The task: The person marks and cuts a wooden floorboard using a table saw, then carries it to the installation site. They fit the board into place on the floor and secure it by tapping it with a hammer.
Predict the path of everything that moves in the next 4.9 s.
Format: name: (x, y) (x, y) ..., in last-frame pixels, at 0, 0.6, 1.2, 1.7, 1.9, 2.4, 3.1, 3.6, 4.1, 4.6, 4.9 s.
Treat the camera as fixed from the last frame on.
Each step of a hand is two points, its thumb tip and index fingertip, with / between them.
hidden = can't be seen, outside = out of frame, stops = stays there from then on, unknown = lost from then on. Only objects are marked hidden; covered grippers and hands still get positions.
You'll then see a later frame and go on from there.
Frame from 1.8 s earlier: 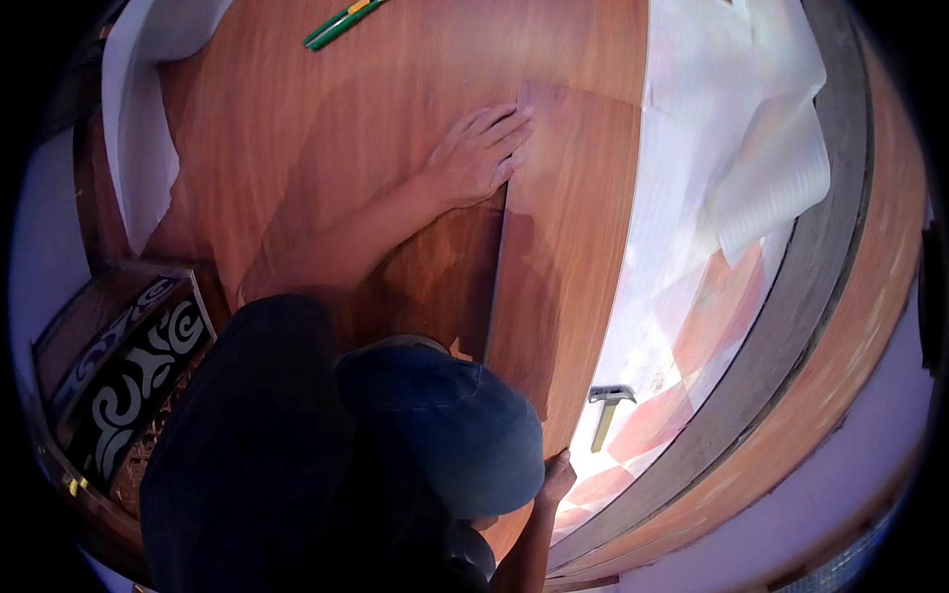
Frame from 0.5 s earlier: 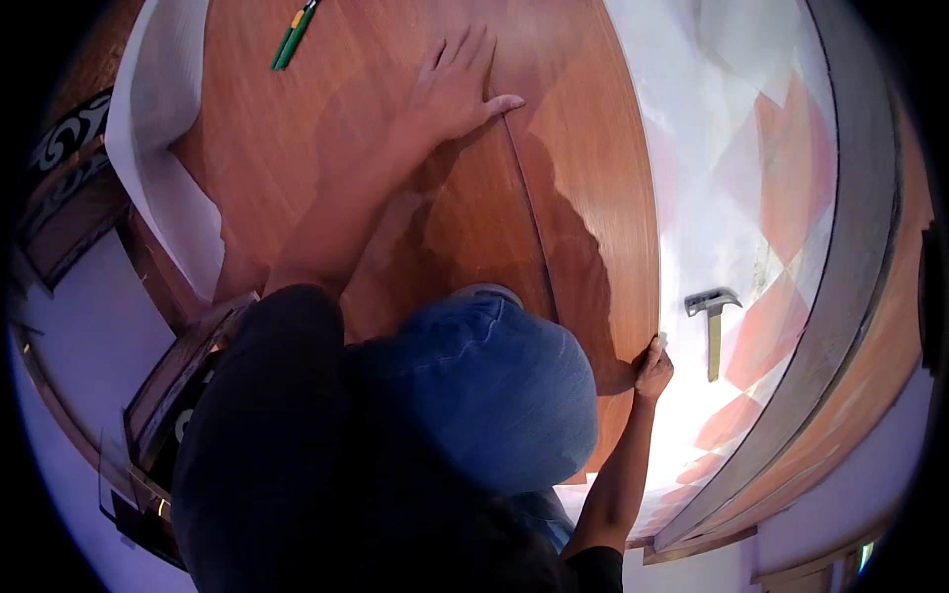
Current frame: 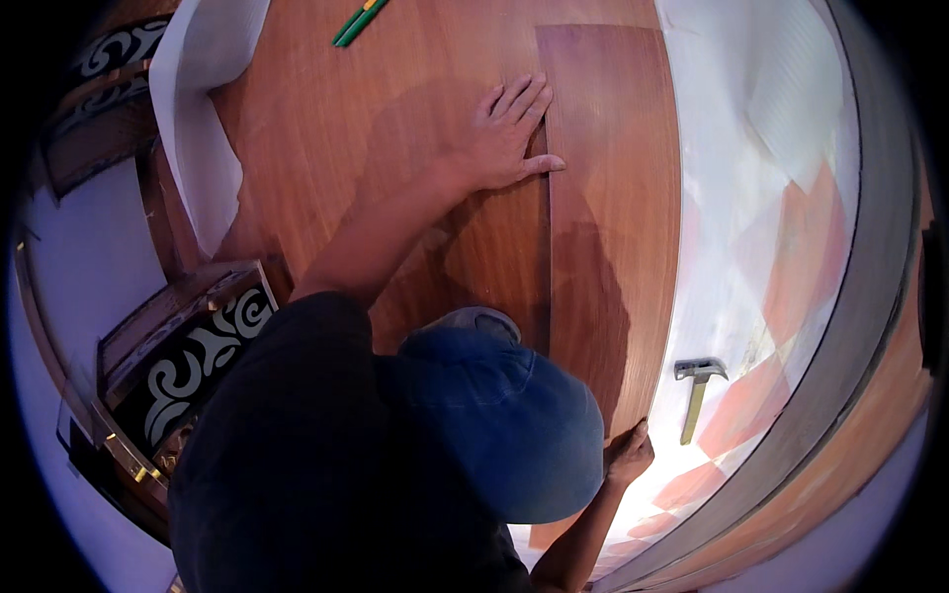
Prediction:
wooden floorboard: (612, 274) (613, 283) (605, 304) (604, 317) (603, 316) (610, 333) (603, 359) (605, 365) (603, 372) (604, 285) (613, 280)
right hand: (648, 422)/(624, 440) (647, 409)/(626, 429) (620, 391)/(630, 397) (607, 392)/(630, 399) (608, 390)/(639, 388) (605, 383)/(641, 381) (592, 421)/(632, 418) (586, 431)/(620, 431) (592, 465)/(610, 459) (688, 411)/(698, 411) (712, 421)/(721, 427)

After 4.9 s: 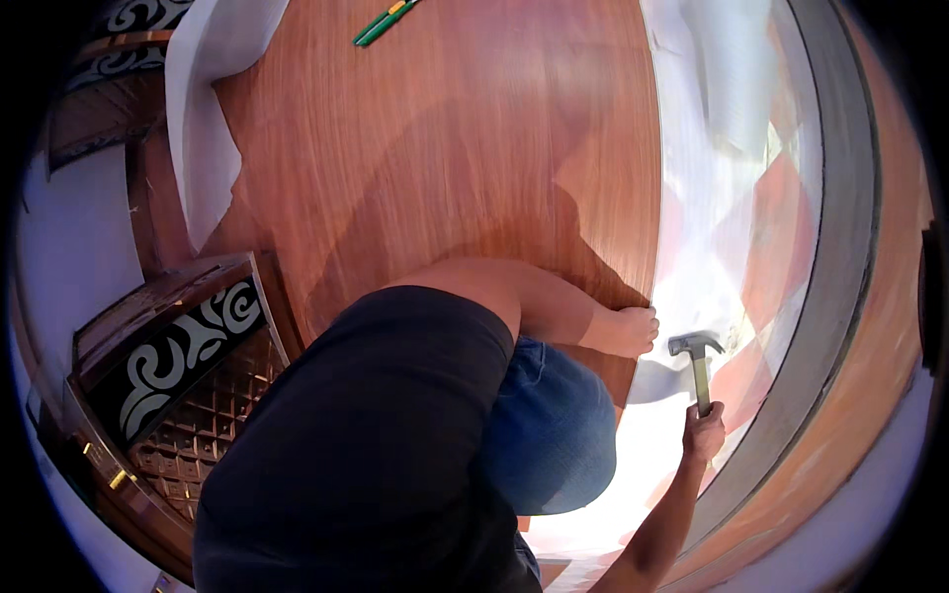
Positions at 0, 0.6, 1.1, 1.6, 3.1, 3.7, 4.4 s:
wooden floorboard: (596, 274) (598, 263) (601, 271) (602, 272) (592, 373) (581, 390) (578, 402)
claw hammer with yellowish handle: (700, 377) (718, 173) (707, 156) (718, 157) (493, 422) (505, 416) (505, 416)
left hand: (635, 348)/(637, 341) (630, 348)/(637, 343) (634, 351)/(639, 347) (631, 351)/(641, 347) (618, 333)/(637, 331) (600, 367)/(636, 370) (593, 360)/(634, 364)
right hand: (701, 404)/(710, 409) (713, 217)/(731, 208) (708, 202)/(726, 192) (707, 198)/(726, 188) (490, 431)/(502, 424) (568, 487)/(594, 485) (566, 486)/(592, 488)

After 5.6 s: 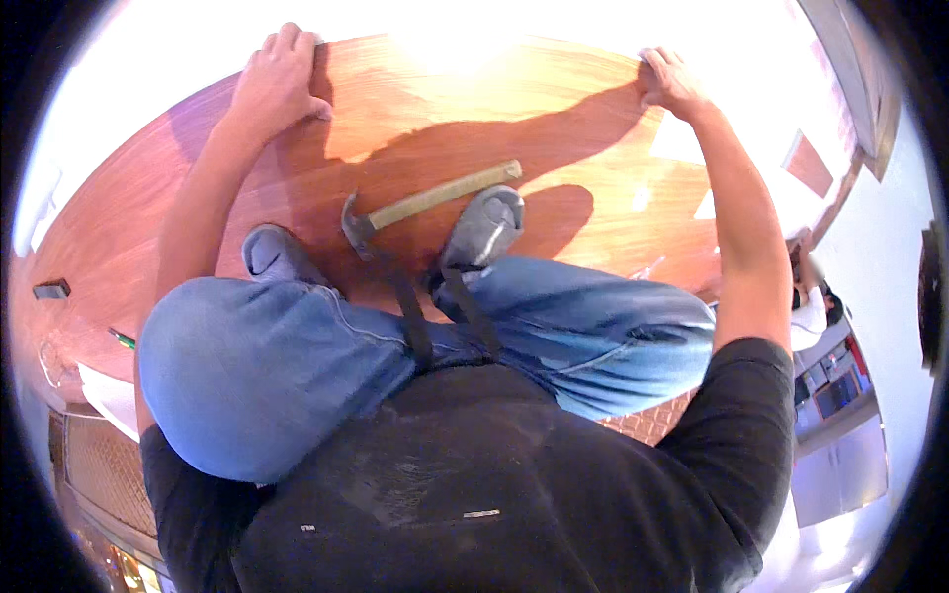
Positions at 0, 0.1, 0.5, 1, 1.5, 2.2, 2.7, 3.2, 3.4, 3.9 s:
wooden floorboard: (411, 86) (410, 86) (400, 87) (369, 87) (382, 86) (412, 85) (425, 80) (417, 77) (426, 78) (431, 78)
left hand: (315, 106)/(308, 40) (318, 99)/(312, 32) (346, 70)/(339, 31) (339, 71)/(326, 36) (359, 51)/(329, 48) (468, 46)/(454, 29) (465, 45)/(449, 28) (455, 40)/(447, 25) (461, 44)/(447, 28) (465, 45)/(450, 30)
right hand: (647, 94)/(638, 48) (648, 96)/(640, 48) (595, 96)/(607, 72) (457, 182)/(464, 183) (504, 142)/(496, 150) (524, 139)/(515, 144) (504, 138)/(492, 144) (523, 139)/(513, 147) (515, 138)/(506, 146) (491, 142)/(481, 145)

